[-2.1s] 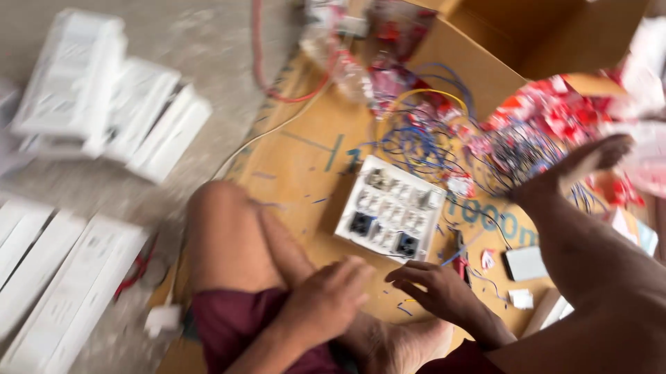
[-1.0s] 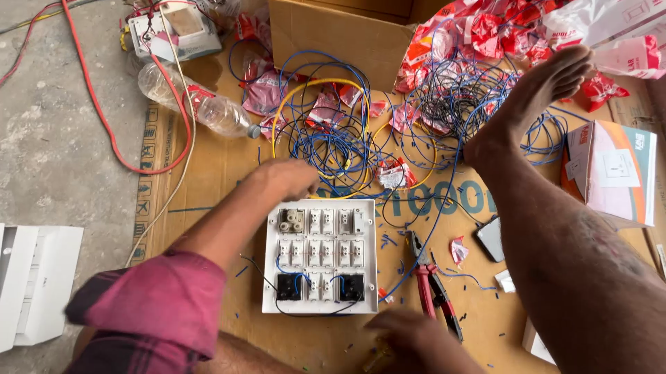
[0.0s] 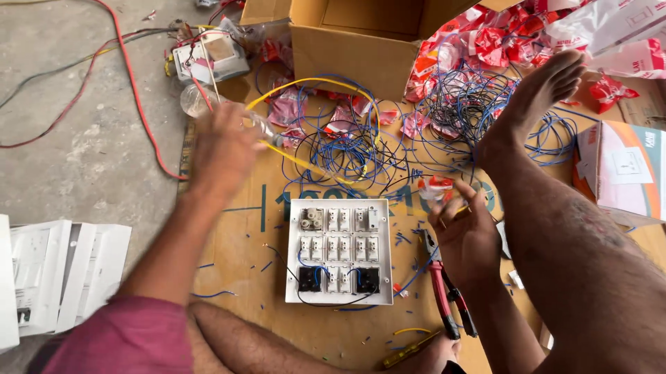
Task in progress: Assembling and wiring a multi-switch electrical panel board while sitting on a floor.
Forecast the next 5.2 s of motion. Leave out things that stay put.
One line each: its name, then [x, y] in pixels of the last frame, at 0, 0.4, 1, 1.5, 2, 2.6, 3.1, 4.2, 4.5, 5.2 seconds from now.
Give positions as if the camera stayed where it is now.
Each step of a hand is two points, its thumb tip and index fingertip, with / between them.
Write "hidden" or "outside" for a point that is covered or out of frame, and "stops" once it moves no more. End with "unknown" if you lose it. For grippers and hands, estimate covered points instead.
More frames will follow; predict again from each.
long yellow wire: [281, 153] [300, 189] [297, 179] [315, 188] [316, 187] [323, 185] [329, 183] [335, 181] [347, 179] [343, 177]
red-handled pliers: [440, 278] [440, 278] [440, 278] [459, 281] [489, 321] [479, 302] [415, 295] [419, 304] [439, 298] [431, 306]
left hand: [269, 145]/[266, 135] [420, 222]/[409, 222] [353, 177]/[386, 177] [366, 257]/[377, 255] [385, 283]/[390, 282] [391, 292]/[389, 301] [393, 265]/[387, 269] [394, 288]/[403, 297] [418, 307]/[431, 317] [411, 293]/[408, 287]
right hand: [482, 193]/[461, 183] [410, 237]/[405, 226] [440, 240]/[443, 225] [466, 305]/[478, 279] [505, 346]/[489, 319] [456, 336]/[458, 301] [410, 319]/[398, 290] [422, 314]/[422, 274] [423, 275]/[439, 254] [419, 332]/[420, 307]

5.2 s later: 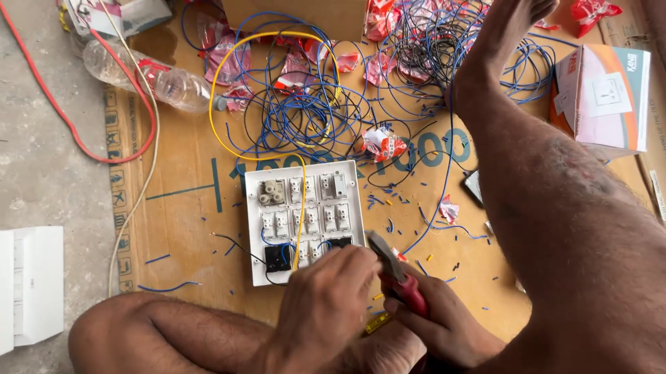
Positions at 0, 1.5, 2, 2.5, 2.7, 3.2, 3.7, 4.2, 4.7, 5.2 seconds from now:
long yellow wire: [279, 157] [283, 161] [280, 163] [277, 165] [274, 164] [270, 164] [277, 157] [242, 172] [287, 161] [286, 150]
red-handled pliers: [399, 276] [389, 268] [391, 280] [380, 262] [376, 257] [375, 258] [406, 213] [377, 212] stops
left hand: [372, 277]/[369, 271] [367, 264]/[364, 264] [367, 276]/[379, 286] [394, 267]/[369, 256] [388, 261]/[357, 268] [382, 259]/[348, 270] [361, 266]/[342, 267] [359, 307]/[354, 285] [324, 291]/[326, 295] [322, 303]/[309, 279]
right hand: [387, 307]/[388, 278] [380, 288]/[377, 262] [386, 289]/[383, 255] [377, 276]/[368, 252] [371, 273]/[366, 253] [371, 270]/[368, 259] [397, 230]/[398, 211] [384, 291]/[371, 283] [382, 266]/[348, 248] [368, 275]/[342, 257]

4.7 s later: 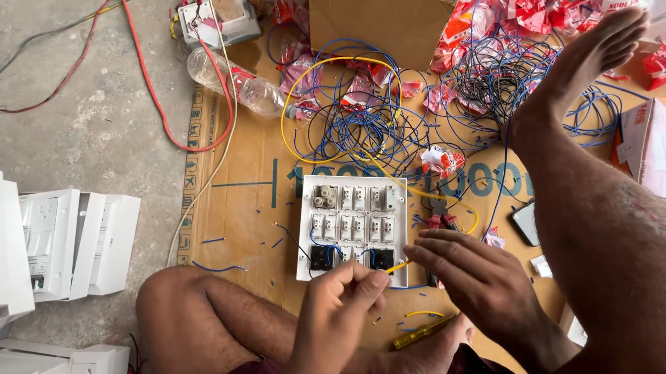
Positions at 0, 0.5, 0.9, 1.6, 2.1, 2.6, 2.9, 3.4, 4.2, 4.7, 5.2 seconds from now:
long yellow wire: [366, 158] [365, 149] [370, 150] [369, 155] [365, 150] [367, 146] [366, 142] [369, 148] stops
short black wire: [300, 247] [300, 247] [300, 247] [300, 247] [300, 247] [313, 260] [316, 265] [320, 261] [318, 263] [320, 271] [321, 268]
left hand: [382, 281]/[381, 286] [378, 292]/[371, 265] [373, 285]/[362, 283] [357, 298]/[353, 300] [285, 231]/[284, 218] [294, 259]/[293, 254] [295, 278]/[299, 285] [303, 266]/[306, 249] [305, 259]/[303, 252] [312, 261]/[315, 244] [311, 256]/[311, 247]
right hand: [440, 268]/[412, 243] [422, 276]/[401, 254] [424, 279]/[402, 259] [404, 292]/[395, 278] [332, 251]/[326, 234] [320, 255]/[318, 250] [335, 254]/[327, 245] [329, 252]/[327, 244] [329, 254]/[326, 247] [333, 255]/[321, 240] [331, 262]/[326, 250]

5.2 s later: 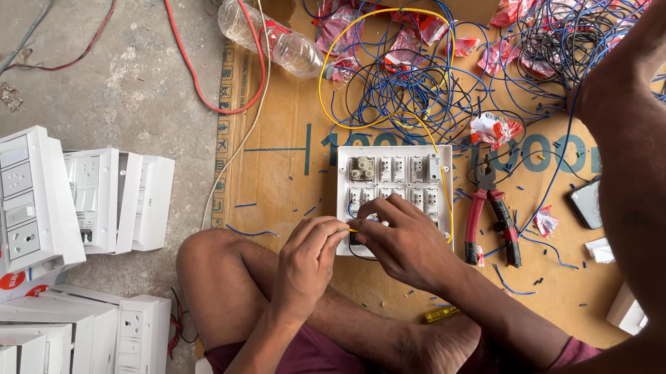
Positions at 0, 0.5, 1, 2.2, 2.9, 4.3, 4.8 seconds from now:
long yellow wire: [410, 114] [408, 112] [407, 116] [407, 116] [402, 119] [397, 117] [393, 113]
left hand: [340, 233]/[341, 224] [343, 232]/[341, 237] [344, 249]/[339, 231] [340, 237]/[342, 247] [351, 192]/[345, 180] [354, 187]/[353, 169] [360, 195]/[348, 166]
right hand: [362, 240]/[356, 227] [359, 240]/[354, 230] [356, 243]/[353, 233] [370, 240]/[354, 226] [371, 202]/[375, 201] [367, 189]/[375, 191] [365, 188]/[367, 185]

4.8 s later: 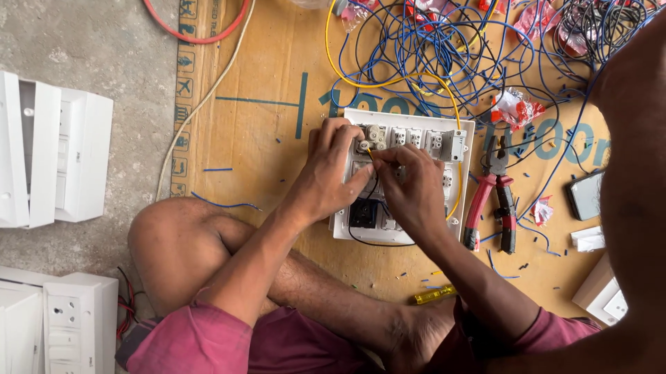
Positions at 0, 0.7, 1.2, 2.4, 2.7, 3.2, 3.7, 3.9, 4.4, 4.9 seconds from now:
long yellow wire: [427, 74] [429, 79] [428, 72] [403, 63] [399, 55] stops
yellow screwdriver: [435, 295] [435, 295] [435, 299] [402, 106] [373, 107] [365, 109] [355, 124] [356, 116] [359, 120] [355, 114]
short black wire: [351, 223] [352, 237] [357, 238] [364, 230] [362, 218] stops
left hand: [367, 170]/[359, 134] [380, 168]/[359, 135] [383, 169]/[358, 136] [376, 161]/[354, 130] [377, 154]/[353, 123] stops
right hand: [376, 163]/[377, 158] [389, 167]/[396, 157] [449, 302]/[440, 283] [405, 121]/[423, 72] [382, 119]/[389, 78] [377, 119]/[372, 83] [366, 132]/[356, 106] [358, 136]/[352, 99] [361, 130]/[360, 102] [356, 128]/[352, 85]

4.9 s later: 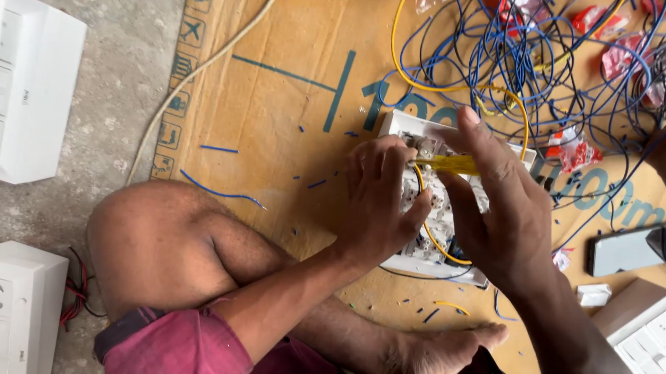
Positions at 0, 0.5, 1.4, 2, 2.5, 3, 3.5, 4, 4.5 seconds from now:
long yellow wire: [493, 88] [493, 87] [491, 92] [492, 87] [490, 88] [488, 88] [496, 89] [497, 93] [509, 91]
yellow screwdriver: [451, 164] [447, 175] [451, 166] [474, 157] [485, 147] [489, 141] [437, 172] [444, 173] [515, 179]
short black wire: [398, 273] [400, 273] [401, 276] [404, 276] [404, 273] [402, 273] [404, 272] [404, 275] [411, 277]
right hand: [430, 172]/[457, 124] [423, 178]/[448, 154] [422, 169]/[464, 139] [440, 161]/[498, 140] [457, 156]/[521, 124] [468, 149]/[531, 120] [428, 173]/[449, 168] [426, 173]/[440, 165] [461, 173]/[546, 151]

